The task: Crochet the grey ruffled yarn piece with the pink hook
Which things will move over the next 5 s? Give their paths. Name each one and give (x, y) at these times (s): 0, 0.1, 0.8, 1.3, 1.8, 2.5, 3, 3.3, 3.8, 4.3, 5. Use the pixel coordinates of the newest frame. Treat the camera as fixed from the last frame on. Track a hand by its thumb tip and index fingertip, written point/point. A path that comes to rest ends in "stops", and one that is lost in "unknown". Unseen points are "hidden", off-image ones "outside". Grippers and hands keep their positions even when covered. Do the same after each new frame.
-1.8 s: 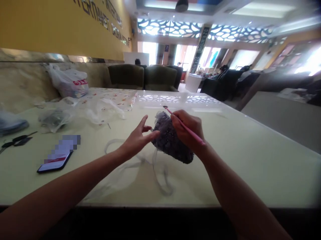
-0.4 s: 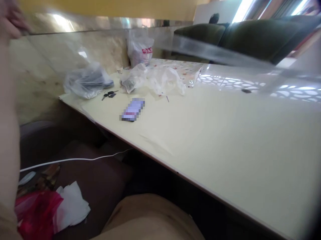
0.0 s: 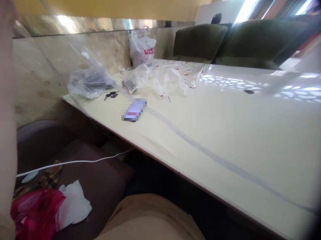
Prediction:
grey ruffled crochet piece: hidden hidden (251, 146) (249, 151) (249, 153) (248, 153) (249, 154) (248, 154) (249, 153) (245, 155) (248, 156)
pink crochet hook: hidden hidden (310, 137) (289, 142) (291, 147) (295, 147) (295, 147) (296, 146) (296, 146) (291, 147) (298, 148)
sheer grey ribbon yarn strand: hidden hidden (223, 176) (243, 172) (243, 172) (243, 172) (243, 172) (243, 172) (243, 172) (285, 151) (273, 131)

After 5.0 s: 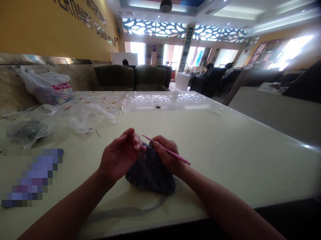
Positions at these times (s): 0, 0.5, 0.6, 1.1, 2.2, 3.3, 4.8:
grey ruffled crochet piece: (149, 171) (147, 170) (148, 170) (149, 172) (147, 175) (145, 182) (145, 176)
pink crochet hook: (167, 150) (166, 150) (166, 149) (167, 148) (164, 146) (167, 150) (164, 165)
sheer grey ribbon yarn strand: (148, 148) (137, 147) (136, 146) (143, 143) (141, 146) (144, 149) (139, 142)
left hand: (130, 135)/(132, 131) (122, 131)/(125, 128) (124, 134)/(130, 134) (146, 145)/(152, 144) (139, 144)/(146, 143) (140, 164)/(147, 149) (137, 143)/(139, 140)
right hand: (154, 143)/(152, 149) (154, 143)/(151, 149) (154, 143)/(151, 149) (154, 143)/(151, 149) (151, 142)/(148, 146) (153, 153)/(148, 155) (147, 152)/(152, 158)

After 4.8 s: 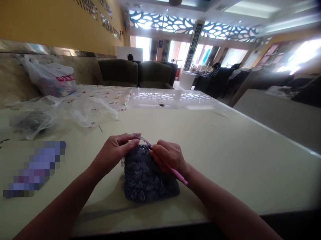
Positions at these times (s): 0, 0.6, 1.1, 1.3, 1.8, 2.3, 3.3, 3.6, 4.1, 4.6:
grey ruffled crochet piece: (149, 175) (150, 176) (148, 179) (148, 177) (147, 181) (147, 180) (140, 185) (142, 188) (155, 174) (151, 181)
pink crochet hook: (169, 165) (167, 168) (157, 166) (157, 166) (164, 160) (166, 149) (169, 158) (170, 149) (175, 145) (165, 152)
sheer grey ribbon yarn strand: (144, 140) (142, 136) (139, 137) (139, 136) (134, 139) (135, 139) (130, 167) (130, 174) (141, 137) (136, 172)
left hand: (142, 141)/(144, 138) (149, 149)/(137, 121) (144, 147)/(131, 120) (144, 148)/(131, 120) (141, 150)/(138, 127) (143, 148)/(138, 125) (139, 149)/(144, 130) (143, 152)/(148, 136) (140, 141)/(142, 132) (130, 131)/(145, 134)
right hand: (151, 150)/(157, 157) (151, 150)/(155, 157) (149, 151)/(154, 157) (148, 151)/(153, 156) (151, 155)/(149, 155) (157, 145)/(157, 154) (157, 150)/(154, 156) (158, 147)/(156, 156) (163, 140)/(161, 145) (155, 148)/(153, 152)

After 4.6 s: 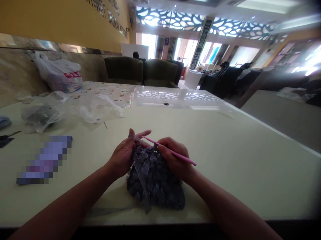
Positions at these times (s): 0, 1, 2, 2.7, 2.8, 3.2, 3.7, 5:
grey ruffled crochet piece: (154, 178) (157, 177) (151, 178) (152, 178) (151, 178) (150, 182) (148, 181) (152, 178)
pink crochet hook: (170, 151) (170, 149) (176, 153) (173, 150) (173, 151) (172, 160) (175, 162) (173, 156)
sheer grey ribbon yarn strand: (139, 169) (141, 164) (136, 171) (136, 169) (136, 170) (134, 177) (137, 178) (133, 171)
left hand: (135, 128)/(149, 131) (151, 154)/(158, 142) (152, 158)/(154, 137) (149, 148)/(153, 134) (153, 157)/(153, 135) (151, 162)/(151, 135) (148, 156)/(149, 156) (149, 151)/(152, 136)
right hand: (159, 146)/(157, 149) (160, 145)/(153, 142) (164, 151)/(156, 155) (162, 147)/(155, 149) (162, 148)/(154, 149) (160, 161)/(152, 165) (162, 158)/(153, 161) (162, 151)/(158, 156)

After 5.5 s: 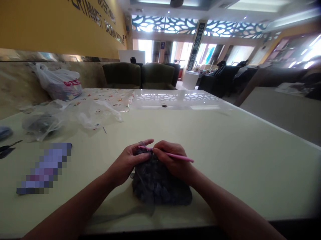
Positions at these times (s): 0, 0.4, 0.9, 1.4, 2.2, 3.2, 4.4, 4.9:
grey ruffled crochet piece: (158, 180) (153, 178) (157, 179) (150, 173) (148, 163) (152, 164) (151, 155) (145, 166)
pink crochet hook: (167, 154) (167, 147) (168, 149) (158, 143) (164, 144) (153, 149) (162, 146) (159, 148)
sheer grey ribbon yarn strand: (141, 145) (132, 138) (135, 139) (129, 139) (135, 143) (140, 148) (131, 147) (125, 140)
left hand: (149, 152)/(153, 141) (142, 141)/(143, 130) (142, 144)/(141, 128) (137, 139)/(134, 126) (142, 144)/(141, 130) (150, 151)/(157, 145) (144, 141)/(147, 142) (138, 138)/(141, 139)
right hand: (154, 149)/(155, 155) (160, 142)/(160, 150) (158, 144)/(158, 151) (153, 146)/(155, 143) (158, 153)/(156, 160) (155, 150)/(152, 154) (149, 156)/(145, 157) (153, 154)/(152, 138)

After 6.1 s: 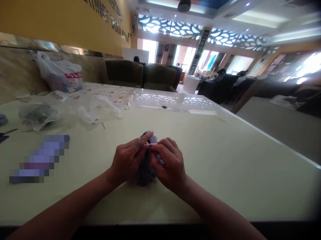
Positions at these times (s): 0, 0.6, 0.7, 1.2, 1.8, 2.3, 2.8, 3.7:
grey ruffled crochet piece: (146, 163) (142, 163) (143, 161) (147, 179) (145, 185) (140, 189) (143, 190) (146, 180)
pink crochet hook: (153, 144) (158, 137) (157, 135) (165, 163) (165, 163) (166, 162) (165, 163) (172, 148)
sheer grey ribbon yarn strand: (139, 143) (128, 135) (125, 132) (139, 142) (140, 141) (137, 136) (143, 144) (141, 137)
left hand: (145, 146)/(151, 132) (139, 136)/(137, 123) (137, 135)/(135, 120) (148, 155)/(148, 128) (148, 156)/(147, 129) (140, 151)/(149, 129) (149, 161)/(157, 143) (144, 152)/(147, 129)
right hand: (154, 150)/(151, 156) (146, 154)/(145, 152) (148, 151)/(150, 145) (148, 155)/(151, 157) (147, 153)/(150, 159) (152, 156)/(154, 159) (151, 156)/(154, 158) (160, 145)/(156, 148)

